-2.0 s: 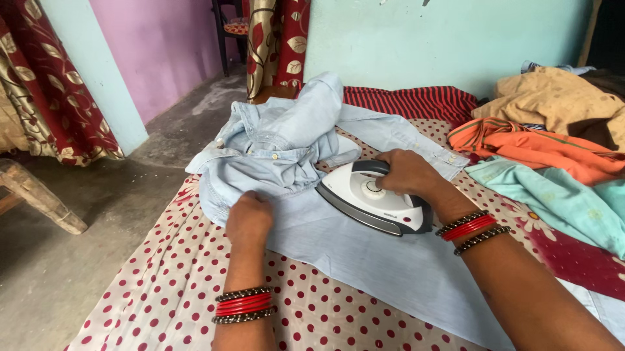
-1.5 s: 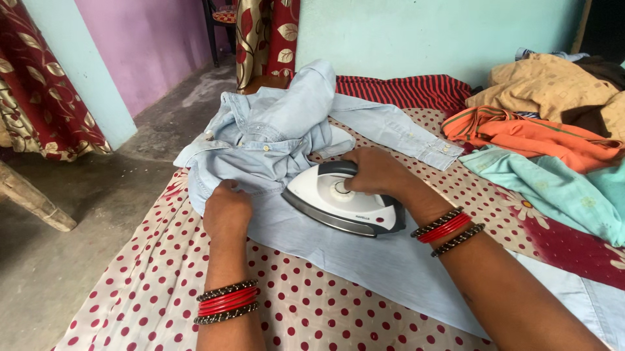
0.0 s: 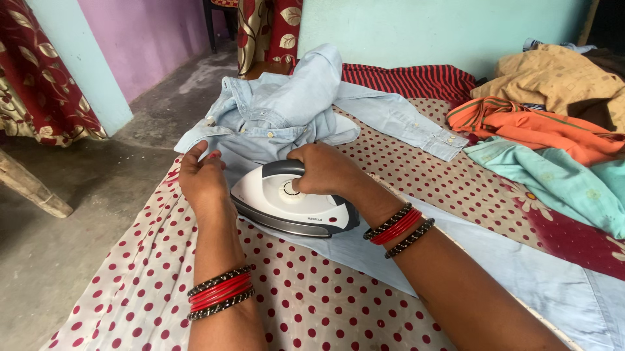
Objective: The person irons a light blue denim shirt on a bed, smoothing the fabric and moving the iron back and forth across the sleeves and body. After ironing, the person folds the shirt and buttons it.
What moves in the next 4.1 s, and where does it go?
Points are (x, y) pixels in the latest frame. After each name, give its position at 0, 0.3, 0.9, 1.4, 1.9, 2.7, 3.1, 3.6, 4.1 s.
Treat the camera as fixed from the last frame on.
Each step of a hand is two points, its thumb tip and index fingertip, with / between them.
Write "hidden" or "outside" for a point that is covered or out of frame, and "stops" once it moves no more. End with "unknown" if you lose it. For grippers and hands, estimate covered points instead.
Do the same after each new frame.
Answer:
white and grey electric iron: (292, 200) (292, 203) (374, 219) (411, 233) (365, 235) (413, 214) (391, 226) (388, 226) (385, 240)
left hand: (216, 160)/(208, 143) (210, 157)/(203, 142) (220, 158)/(212, 141) (302, 176)/(303, 172) (285, 178)/(289, 172) (296, 177)/(295, 174) stops
right hand: (298, 190)/(292, 173) (298, 193)/(291, 176) (389, 204)/(382, 181) (421, 218)/(416, 196) (377, 222)/(369, 203) (421, 198)/(419, 183) (400, 211)/(393, 191) (394, 212)/(391, 194) (382, 229)/(390, 216)

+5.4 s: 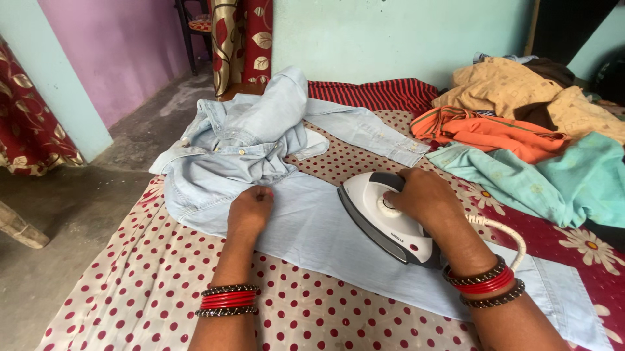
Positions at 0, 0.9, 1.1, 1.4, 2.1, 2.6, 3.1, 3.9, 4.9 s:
white and grey electric iron: (389, 216) (389, 226) (399, 224) (382, 220) (323, 206) (284, 221) (303, 256) (477, 253) (396, 214)
left hand: (268, 195)/(268, 193) (271, 195)/(270, 194) (270, 196)/(270, 195) (271, 194)/(270, 193) (244, 182)/(243, 175) (212, 181)/(210, 168) (218, 180)/(220, 170) (353, 230)/(346, 208) (310, 215)/(310, 198)
right hand: (386, 198)/(397, 184) (381, 212)/(388, 196) (393, 205)/(403, 192) (377, 205)/(386, 191) (316, 195)/(324, 184) (280, 212)/(288, 199) (301, 246)/(308, 231) (468, 236)/(477, 222) (394, 202)/(405, 196)

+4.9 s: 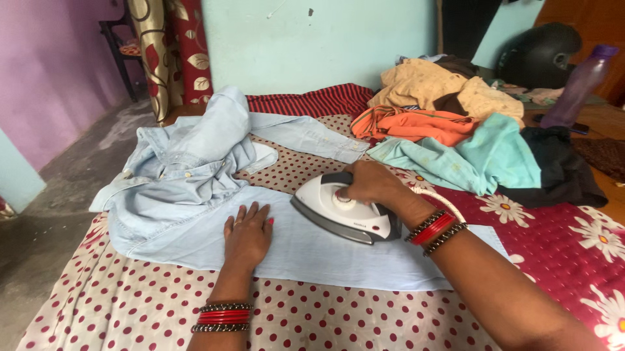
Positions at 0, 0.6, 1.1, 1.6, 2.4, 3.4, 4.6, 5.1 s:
white and grey electric iron: (344, 207) (348, 259) (341, 249) (327, 222) (293, 195) (291, 194) (273, 219) (259, 237)
left hand: (269, 221)/(267, 206) (272, 223)/(269, 206) (266, 226)/(269, 213) (266, 224)/(261, 208) (262, 215)/(245, 199) (260, 214)/(241, 199) (204, 205)/(207, 205) (196, 204)/(199, 202)
right hand: (340, 195)/(350, 189) (341, 249)/(354, 234) (331, 231)/(343, 216) (318, 204)/(330, 192) (285, 182)/(298, 171) (283, 180)/(295, 170) (265, 210)/(275, 200) (251, 230)/(263, 214)

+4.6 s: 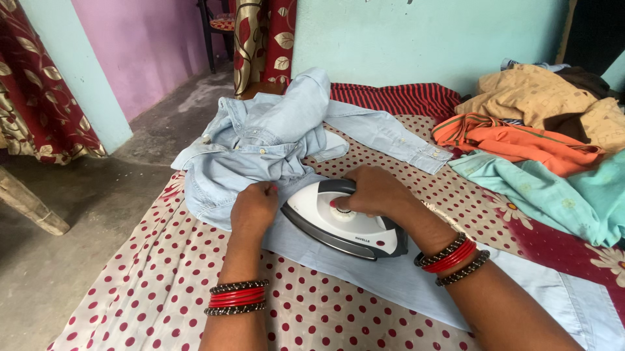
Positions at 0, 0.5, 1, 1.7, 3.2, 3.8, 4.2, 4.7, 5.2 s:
white and grey electric iron: (342, 218) (325, 234) (320, 234) (293, 229) (436, 233) (560, 248) (512, 258) (476, 248) (462, 250)
left hand: (273, 188)/(274, 188) (265, 185)/(267, 183) (235, 187)/(233, 184) (231, 179)/(234, 178) (340, 219)/(339, 204) (349, 230)/(344, 207) (348, 228)/(344, 206) (345, 223)/(344, 207) (337, 218)/(339, 210)
right hand: (337, 207)/(346, 199) (320, 225)/(332, 211) (314, 223)/(324, 208) (287, 219)/(296, 200) (435, 215)/(448, 204) (561, 232)/(576, 217) (511, 243)/(512, 225) (477, 236)/(484, 222) (454, 230)/(464, 222)

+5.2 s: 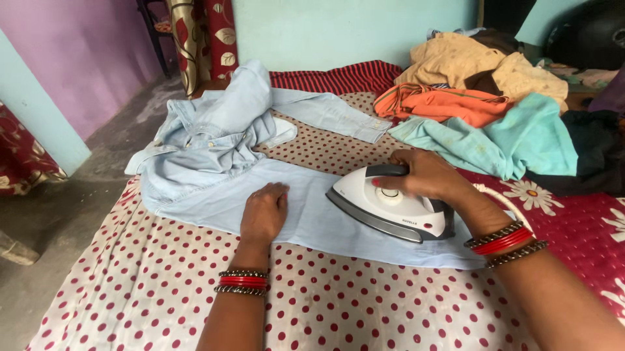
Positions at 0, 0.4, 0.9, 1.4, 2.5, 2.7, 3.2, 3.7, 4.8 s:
white and grey electric iron: (389, 203) (380, 212) (357, 227) (327, 219) (483, 208) (506, 214) (494, 205) (479, 224) (407, 225)
left hand: (283, 194)/(285, 187) (274, 191)/(278, 184) (245, 184)/(249, 177) (246, 187)/(250, 180) (315, 207)/(319, 192) (318, 208)/(321, 194) (307, 204)/(312, 194) (302, 203)/(306, 195) (290, 202)/(292, 195)
right hand: (378, 186)/(390, 178) (369, 203)/(381, 197) (345, 220)/(358, 208) (317, 203)/(332, 187) (469, 188)/(493, 182) (502, 194)/(524, 193) (490, 190)/(506, 187) (474, 214)/(481, 205) (399, 216)/(404, 203)

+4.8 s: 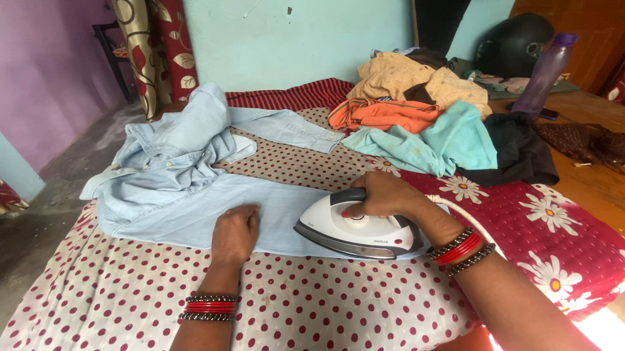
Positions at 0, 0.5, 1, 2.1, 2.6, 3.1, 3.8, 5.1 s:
white and grey electric iron: (356, 225) (337, 226) (336, 226) (315, 220) (302, 209) (278, 202) (258, 190) (262, 212)
light blue denim shirt: (195, 175) (195, 175) (195, 175) (193, 182) (190, 179) (188, 182) (183, 179) (183, 179)
left hand: (253, 215)/(255, 208) (240, 212)/(239, 207) (236, 212)/(235, 209) (153, 230)/(96, 240) (169, 229)/(105, 219) (156, 228)/(87, 233) (213, 209)/(210, 192) (203, 202)/(198, 197)
right hand: (348, 217)/(354, 206) (327, 219)/(335, 206) (326, 218)/(336, 205) (304, 207)/(318, 199) (290, 194)/(305, 188) (267, 186)/(284, 183) (249, 176)/(265, 175) (250, 206)/(263, 195)

